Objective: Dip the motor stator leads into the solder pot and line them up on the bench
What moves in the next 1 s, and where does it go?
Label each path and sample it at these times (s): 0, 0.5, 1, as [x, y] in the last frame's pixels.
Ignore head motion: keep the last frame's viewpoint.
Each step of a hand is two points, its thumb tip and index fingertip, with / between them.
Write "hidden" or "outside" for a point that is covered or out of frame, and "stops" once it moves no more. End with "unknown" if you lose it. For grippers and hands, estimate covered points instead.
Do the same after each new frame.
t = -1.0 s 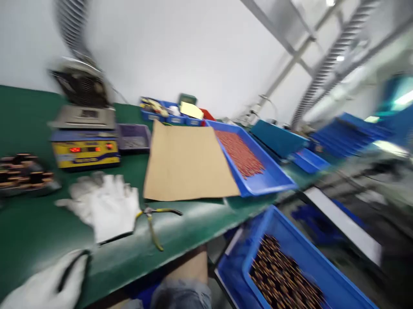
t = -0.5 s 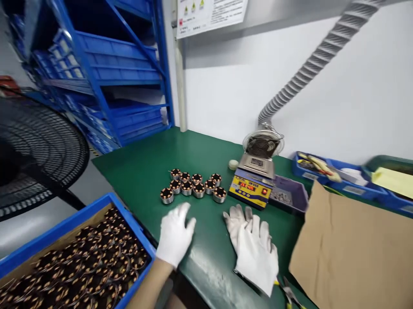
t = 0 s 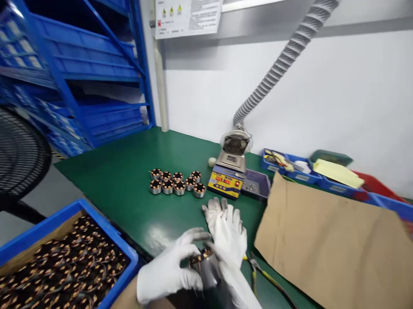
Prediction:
copper-wound motor stator: [206, 268] [240, 293] [241, 302]
left hand: [208, 288]/[206, 263] [222, 259]/[232, 263] [240, 259]/[240, 272]
right hand: [209, 217]/[212, 200] [236, 278]/[226, 240] [218, 212]/[220, 195]

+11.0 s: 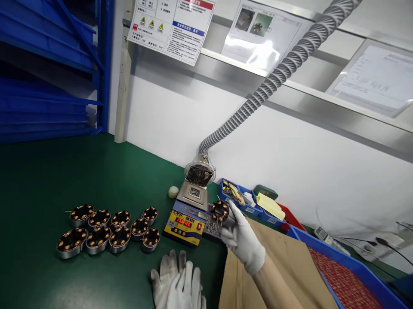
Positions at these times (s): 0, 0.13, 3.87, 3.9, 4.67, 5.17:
copper-wound motor stator: [220, 212] [226, 232] hidden hidden hidden hidden
copper-wound motor stator: [151, 239] [151, 239] [150, 240] [148, 243] outside outside
left hand: [187, 282]/[195, 261] [187, 286]/[194, 262] [154, 249]/[153, 243] [153, 254]/[151, 248] unknown
right hand: [228, 200]/[229, 215] [239, 217]/[234, 236] [160, 301]/[173, 259] [161, 298]/[174, 259] outside unknown

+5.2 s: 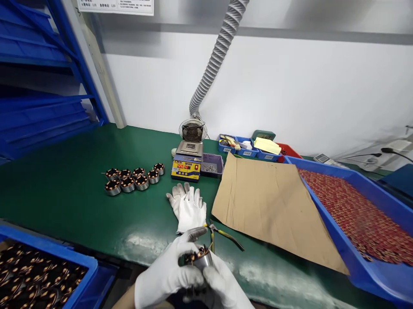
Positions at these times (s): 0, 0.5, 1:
copper-wound motor stator: [197, 267] [206, 268] [213, 267]
left hand: [203, 283]/[207, 263] [201, 256]/[202, 239] [203, 270]/[196, 233]
right hand: [208, 260]/[195, 246] [217, 258]/[196, 254] [225, 254]/[200, 250]

